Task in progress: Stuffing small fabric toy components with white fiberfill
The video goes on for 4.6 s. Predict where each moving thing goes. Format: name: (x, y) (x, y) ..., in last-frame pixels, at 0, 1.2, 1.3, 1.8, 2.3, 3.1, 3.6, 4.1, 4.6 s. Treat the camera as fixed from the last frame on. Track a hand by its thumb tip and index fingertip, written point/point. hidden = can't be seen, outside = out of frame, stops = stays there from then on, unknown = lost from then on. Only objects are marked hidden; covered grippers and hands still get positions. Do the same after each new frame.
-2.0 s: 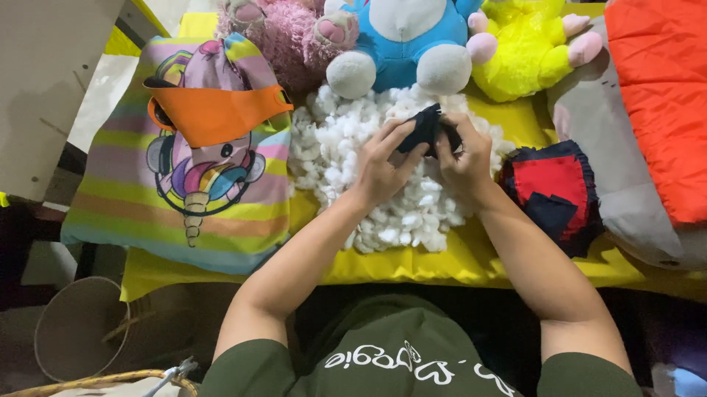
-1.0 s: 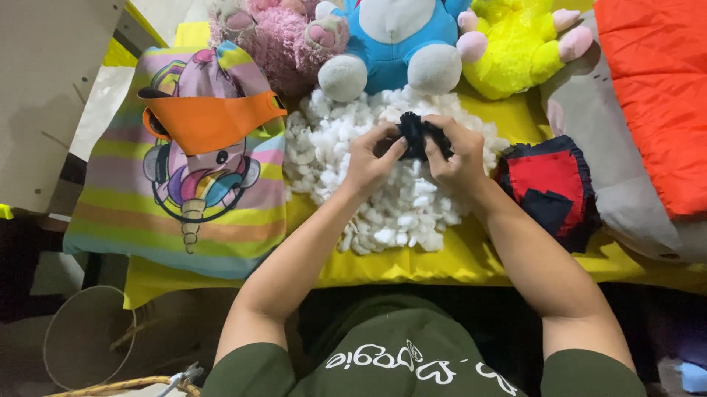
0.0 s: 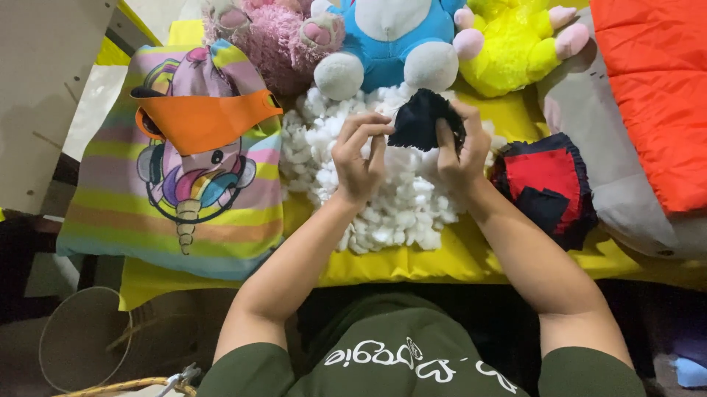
small dark navy fabric pouch: (425, 120) (412, 129) (414, 128) (417, 131) (420, 133) (433, 120) (432, 121) (425, 128) (421, 127)
left hand: (376, 129)/(394, 130) (378, 131)/(379, 128) (384, 132)/(382, 129) (393, 136)/(384, 123) (402, 136)/(400, 137) (373, 126)/(380, 131) (388, 135)/(399, 127) (425, 151)/(409, 132) (406, 137)/(402, 133)
right hand: (444, 120)/(444, 109) (417, 133)/(426, 121) (418, 132)/(426, 120) (424, 131)/(422, 117) (429, 132)/(420, 123) (448, 124)/(448, 123) (442, 115)/(444, 118) (422, 134)/(432, 128) (422, 131)/(426, 120)

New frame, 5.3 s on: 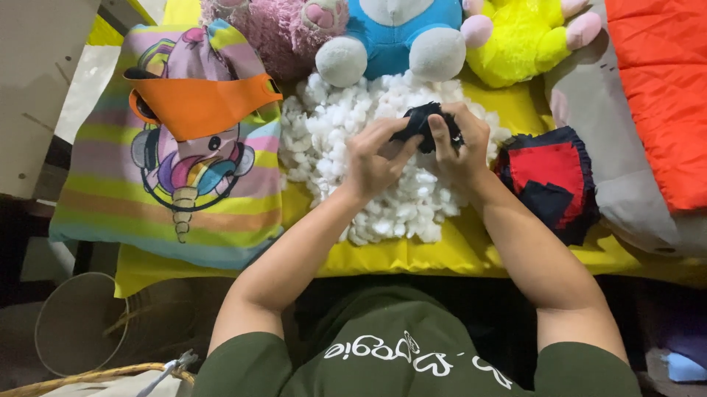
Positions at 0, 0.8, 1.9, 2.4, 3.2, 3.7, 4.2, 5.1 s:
small dark navy fabric pouch: (428, 126) (426, 128) (426, 127) (424, 127) (422, 129) (426, 126) (426, 132) (434, 112)
left hand: (418, 133)/(413, 125) (418, 133)/(413, 119) (415, 132)/(412, 118) (416, 131)/(409, 118) (387, 118)/(407, 116) (399, 125)/(409, 112) (406, 127)/(411, 123) (405, 130)/(400, 105)
right hand: (438, 117)/(433, 115) (433, 116)/(427, 114) (432, 122)/(426, 114) (432, 123)/(427, 115) (430, 124)/(425, 114) (428, 123)/(426, 107) (418, 120)/(417, 116) (443, 106)/(458, 83)

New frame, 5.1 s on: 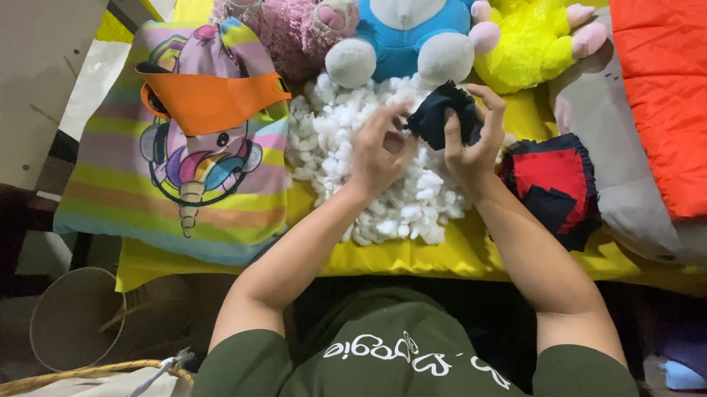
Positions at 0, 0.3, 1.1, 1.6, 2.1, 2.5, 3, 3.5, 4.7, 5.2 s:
small dark navy fabric pouch: (443, 115) (442, 118) (423, 109) (424, 116) (425, 116) (426, 116) stops
left hand: (413, 131)/(410, 107) (420, 131)/(417, 118) (425, 131)/(410, 125) (427, 138)/(419, 126) (425, 138)/(416, 130) (427, 137)/(416, 133) (425, 133)/(413, 131) (417, 132)/(411, 135) (408, 137)/(411, 143) (412, 137)/(409, 141)
right hand: (452, 108)/(468, 86) (445, 112)/(459, 93) (435, 119)/(446, 91) (435, 125)/(450, 95) (435, 125)/(450, 95) (435, 125)/(451, 97) (439, 121)/(456, 94) (439, 124)/(455, 96) stops

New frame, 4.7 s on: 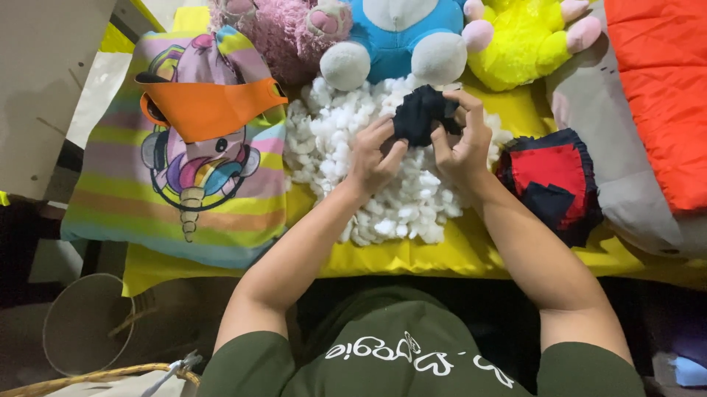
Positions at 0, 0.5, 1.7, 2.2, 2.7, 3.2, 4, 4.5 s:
small dark navy fabric pouch: (424, 115) (424, 113) (424, 114) (426, 111) (428, 112) (425, 109) (435, 105) (439, 102)
left hand: (402, 136)/(405, 142) (406, 136)/(403, 141) (417, 134)/(407, 138) (413, 132)/(403, 134) (411, 132)/(404, 143) (412, 130)/(405, 135) (408, 130)/(409, 131) (403, 122)/(409, 112)
right hand: (435, 123)/(447, 96) (437, 124)/(450, 94) (433, 121)/(442, 95) (440, 120)/(447, 95) (441, 119)/(447, 95) (443, 119)/(447, 96) (448, 110)/(459, 89) (448, 109)/(448, 95)

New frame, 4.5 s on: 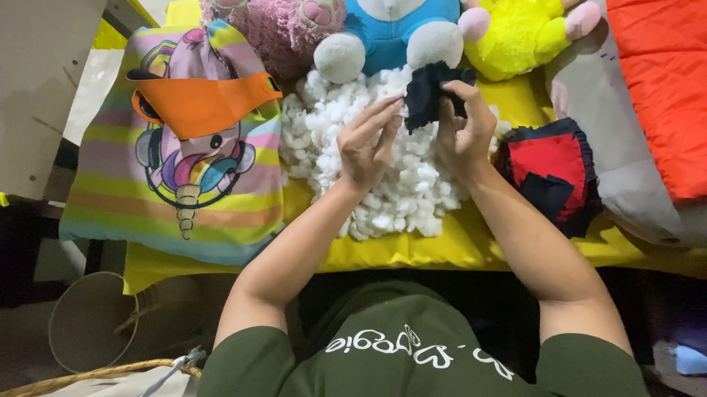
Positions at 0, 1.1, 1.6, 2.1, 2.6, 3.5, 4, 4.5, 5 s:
left hand: (399, 115)/(405, 104) (409, 124)/(404, 113) (412, 124)/(410, 114) (413, 124)/(407, 118) (398, 121)/(408, 124) (411, 124)/(402, 121) (396, 118)/(401, 132) (407, 127)/(396, 130) (398, 121)/(406, 116)
right hand: (444, 100)/(444, 86) (450, 95)/(455, 83) (447, 97)/(452, 84) (444, 98)/(450, 85) (440, 100)/(446, 87) (439, 107)/(434, 99) (438, 109)/(431, 103) (453, 102)/(455, 87) (447, 101)/(448, 89)

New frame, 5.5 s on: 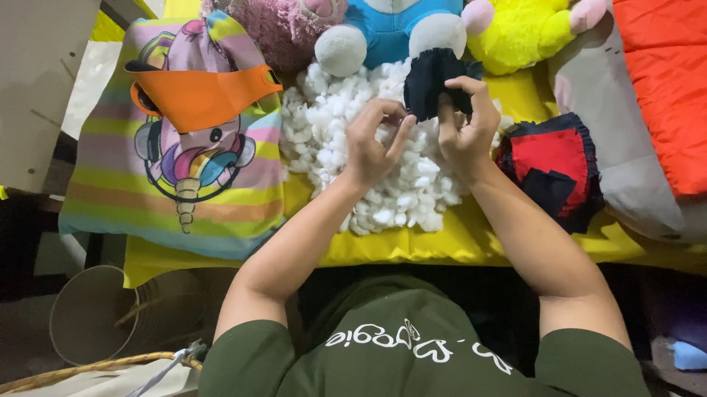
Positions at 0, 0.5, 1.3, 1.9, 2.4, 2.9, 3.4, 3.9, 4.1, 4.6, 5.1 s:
small dark navy fabric pouch: (439, 83) (440, 83) (434, 84) (435, 84) (430, 94) (425, 93) (423, 97) stops
left hand: (412, 118)/(407, 116) (417, 120)/(412, 116) (406, 113)/(413, 107) (414, 115)/(417, 101) (402, 114)/(399, 99) (398, 109)/(397, 104) (394, 114)/(392, 106) (406, 117)/(402, 103) (409, 115)/(397, 100) (406, 111)/(402, 106) (416, 116)/(405, 114)
right hand: (446, 94)/(447, 84) (445, 95)/(448, 83) (443, 94)/(447, 84) (441, 99)/(440, 95) (438, 119)/(460, 79) (432, 119)/(447, 80) (430, 117)/(445, 80) stops

